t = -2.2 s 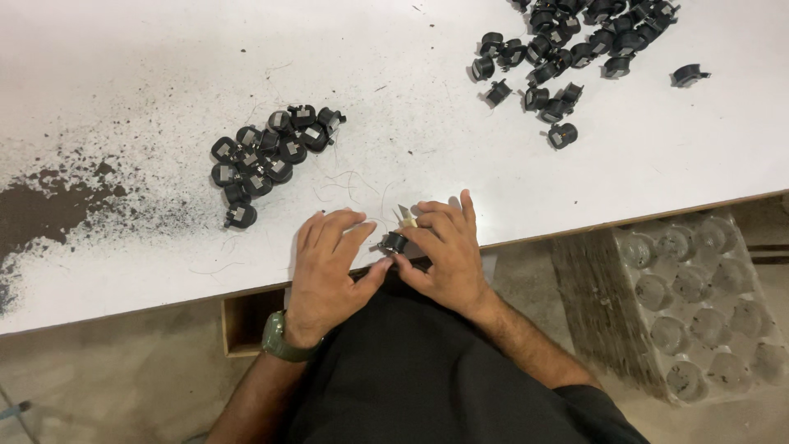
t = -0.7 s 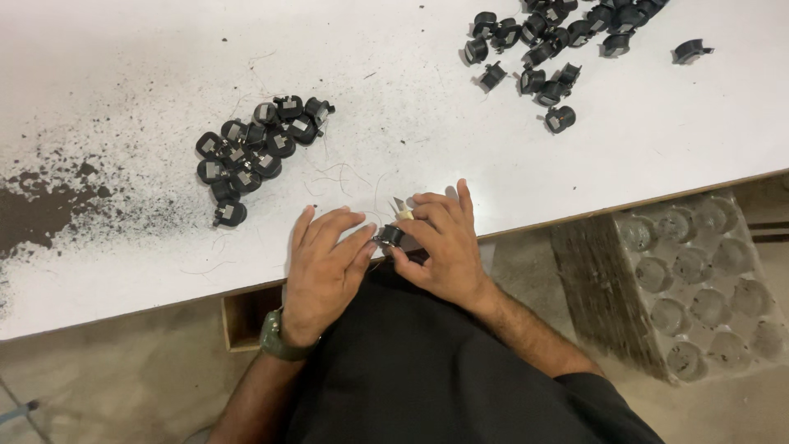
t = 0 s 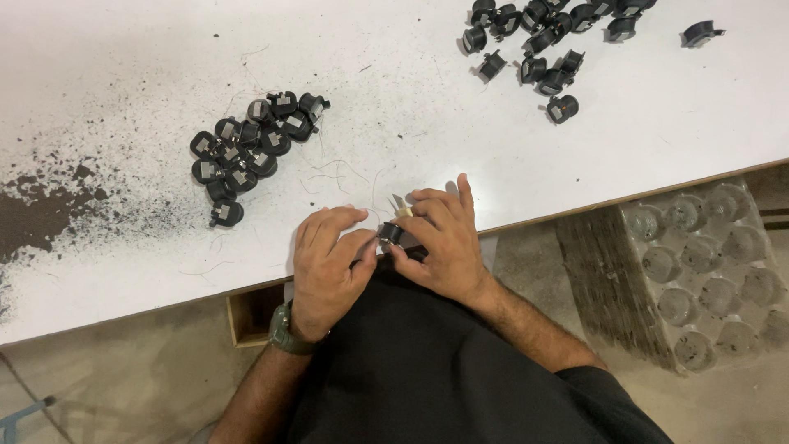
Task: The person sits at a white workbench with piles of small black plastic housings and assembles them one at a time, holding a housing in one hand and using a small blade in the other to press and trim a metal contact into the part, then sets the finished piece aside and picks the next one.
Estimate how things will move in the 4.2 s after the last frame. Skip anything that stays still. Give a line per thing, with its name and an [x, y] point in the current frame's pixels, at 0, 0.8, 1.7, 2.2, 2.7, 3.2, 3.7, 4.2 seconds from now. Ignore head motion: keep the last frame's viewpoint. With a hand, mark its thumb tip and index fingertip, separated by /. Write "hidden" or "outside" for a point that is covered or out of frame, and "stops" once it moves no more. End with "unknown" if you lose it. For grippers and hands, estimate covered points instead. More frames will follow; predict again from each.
small blade with taped handle: [402, 208] [403, 210] [408, 242] [415, 260] [429, 219] [312, 231] [396, 187] [407, 199]
black plastic housing: [390, 233] [391, 233] [392, 233] [393, 233] [416, 198] hidden hidden hidden
black plastic housing: [226, 213] [226, 213] [226, 213] [226, 213] [226, 213] [226, 213] [358, 219] [391, 222]
left hand: [372, 245]/[369, 233] [381, 242]/[380, 231] [377, 242]/[370, 243] [381, 245]/[375, 243] [387, 253]/[384, 247] [214, 220]/[181, 211] [361, 238]/[352, 225] [384, 247]/[380, 233]
right hand: [394, 248]/[398, 225] [394, 248]/[398, 225] [408, 257]/[406, 246] [403, 258]/[404, 248] [428, 217]/[426, 208] [308, 241]/[302, 235] [399, 235]/[390, 205] [399, 236]/[404, 214]

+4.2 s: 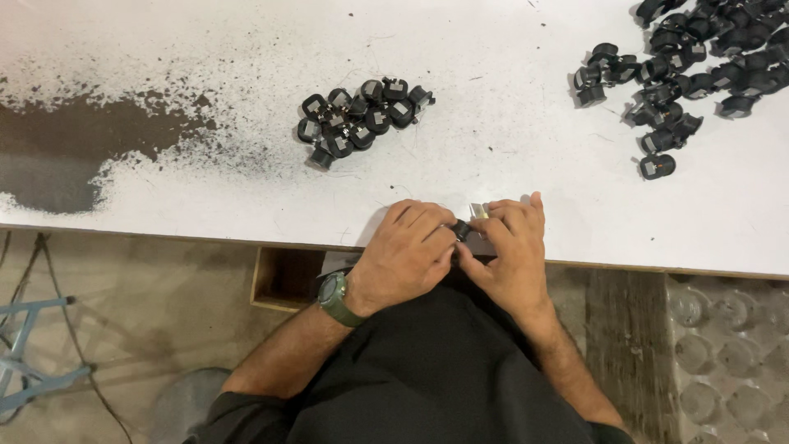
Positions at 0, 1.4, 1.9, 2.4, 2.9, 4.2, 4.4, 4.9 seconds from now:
small blade with taped handle: [478, 213] [486, 234] [474, 254] [472, 264] [470, 266] [467, 266] [489, 229] [472, 221]
left hand: [447, 251]/[449, 236] [447, 249]/[441, 233] [447, 247]/[442, 233] [443, 246]/[443, 235] [445, 249]/[447, 243] [431, 245]/[433, 233] [416, 232]/[424, 203] [433, 247]/[443, 223]
right hand: [459, 246]/[471, 226] [479, 246]/[486, 236] [466, 254]/[478, 250] [464, 256]/[471, 253] [461, 256]/[467, 253] [461, 257]/[462, 251] [484, 243]/[480, 236] [451, 252]/[463, 230]

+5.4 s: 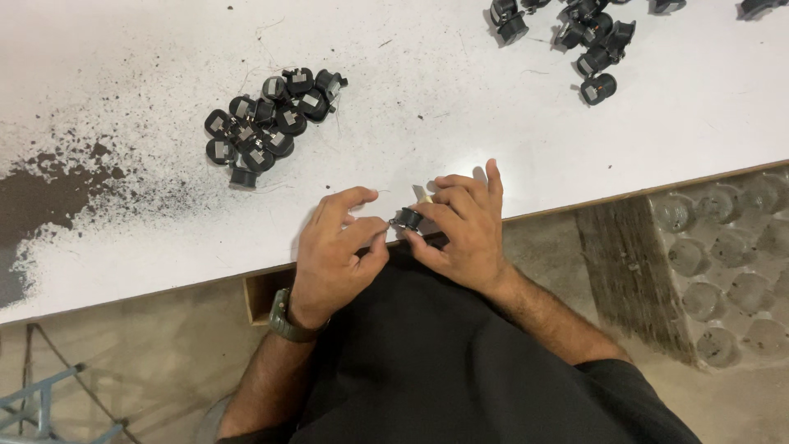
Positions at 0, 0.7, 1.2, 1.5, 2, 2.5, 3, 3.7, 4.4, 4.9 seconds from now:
small blade with taped handle: [423, 197] [423, 199] [420, 200] [418, 200] [420, 201] [429, 226] [431, 244] [566, 122] [509, 141] [291, 300]
black plastic housing: [408, 218] [408, 219] [407, 219] [406, 222] [404, 224] [411, 219] [413, 218] [630, 39] stops
black plastic housing: [243, 178] [243, 178] [243, 178] [243, 178] [243, 178] [243, 178] [243, 178] [243, 178] [236, 174] [240, 205]
left hand: [381, 236]/[384, 223] [386, 237]/[393, 209] [387, 229]/[384, 224] [400, 232]/[397, 221] [381, 229]/[375, 224] [399, 232]/[389, 230] [400, 232]/[391, 230] [393, 228]/[390, 221] [262, 177]/[219, 170] [252, 214]/[237, 185]
right hand: [408, 232]/[417, 209] [405, 232]/[418, 211] [404, 233]/[418, 211] [406, 236]/[412, 212] [405, 237]/[415, 215] [425, 239]/[425, 234] [422, 238]/[422, 233] [568, 128]/[576, 117] [517, 152]/[511, 144] [320, 324]/[310, 334]

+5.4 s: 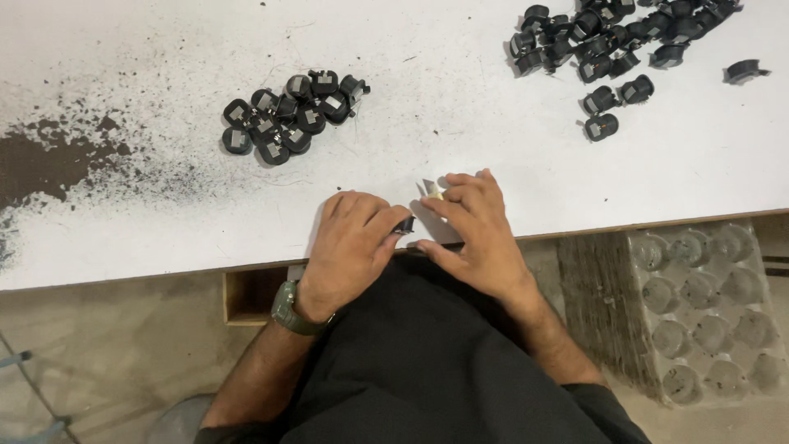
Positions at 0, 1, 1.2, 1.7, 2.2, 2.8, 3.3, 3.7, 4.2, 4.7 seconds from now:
small blade with taped handle: [433, 191] [439, 245] [434, 258] [434, 259] [434, 259] [431, 262] [433, 260] [430, 259] [437, 224] [443, 188]
left hand: [396, 238]/[404, 212] [401, 242]/[394, 233] [400, 243]/[396, 231] [401, 247]/[399, 244] [397, 240]/[396, 235] [395, 241]/[397, 235] [395, 243]/[397, 237] [395, 242]/[397, 235] [392, 244]/[393, 234] [322, 204]/[307, 170]
right hand: [425, 246]/[427, 207] [432, 248]/[437, 241] [422, 254]/[427, 247] [423, 251]/[424, 247] [423, 251]/[426, 248] [420, 252]/[421, 248] [420, 249]/[422, 247] [416, 245]/[415, 243] [411, 247]/[408, 237] [424, 236]/[435, 200]

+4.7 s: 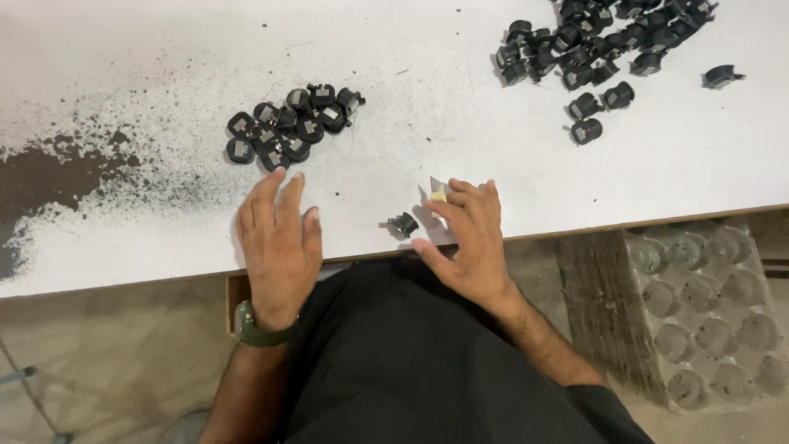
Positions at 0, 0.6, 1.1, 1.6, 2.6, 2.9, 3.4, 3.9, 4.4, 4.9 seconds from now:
small blade with taped handle: [438, 194] [417, 207] [419, 211] [418, 212] [437, 265] [434, 266] [434, 266] [489, 188] [480, 189] [479, 190]
black plastic housing: [404, 224] [404, 231] [406, 233] [406, 237] [417, 241] [416, 240] [414, 238] hidden hidden hidden
black plastic housing: [274, 159] [274, 159] [274, 159] [274, 159] [274, 159] [274, 159] [274, 159] [274, 159] [274, 159] [314, 215]
left hand: [322, 211]/[307, 178] [387, 237]/[385, 228] [387, 246]/[390, 240] [386, 241]/[384, 233] [404, 251]/[398, 250] [401, 252]/[396, 247] [399, 253]/[397, 247] [376, 245]/[373, 241] [286, 188]/[252, 159] [328, 225]/[309, 200]
right hand: [420, 240]/[430, 205] [407, 247]/[411, 220] [408, 249]/[413, 223] [409, 252]/[413, 225] [427, 259]/[430, 252] [423, 259]/[424, 253] [424, 257]/[423, 252] [488, 199]/[495, 186] [482, 197]/[486, 186] [482, 200]/[484, 189]

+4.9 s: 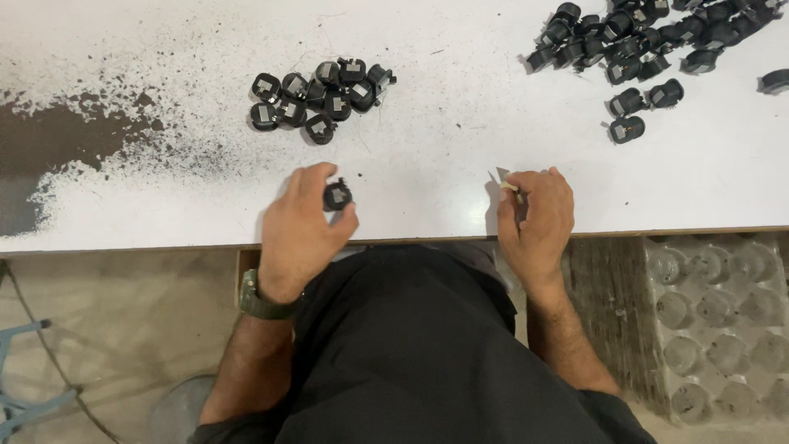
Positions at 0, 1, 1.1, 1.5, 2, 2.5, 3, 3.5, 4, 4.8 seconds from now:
small blade with taped handle: [507, 183] [444, 205] [447, 205] [446, 200] [443, 247] [443, 251] [445, 249] [446, 256] [445, 254] [460, 196]
black plastic housing: [337, 195] [427, 220] [428, 220] [424, 217] stops
left hand: [348, 206]/[332, 179] [419, 233]/[417, 217] [416, 237]/[416, 220] [408, 241]/[404, 227] [410, 236]/[409, 222] [411, 235]/[412, 228] [412, 230]/[410, 223] [412, 231]/[411, 223] [412, 231]/[412, 224] [393, 221]/[390, 206]
right hand: [508, 193]/[512, 182] [425, 237]/[435, 213] [428, 237]/[441, 216] [426, 235]/[442, 214] [432, 246]/[438, 236] [432, 241]/[436, 237] [434, 240]/[436, 237] [436, 244]/[437, 243] [434, 238]/[433, 236] [453, 221]/[451, 207]

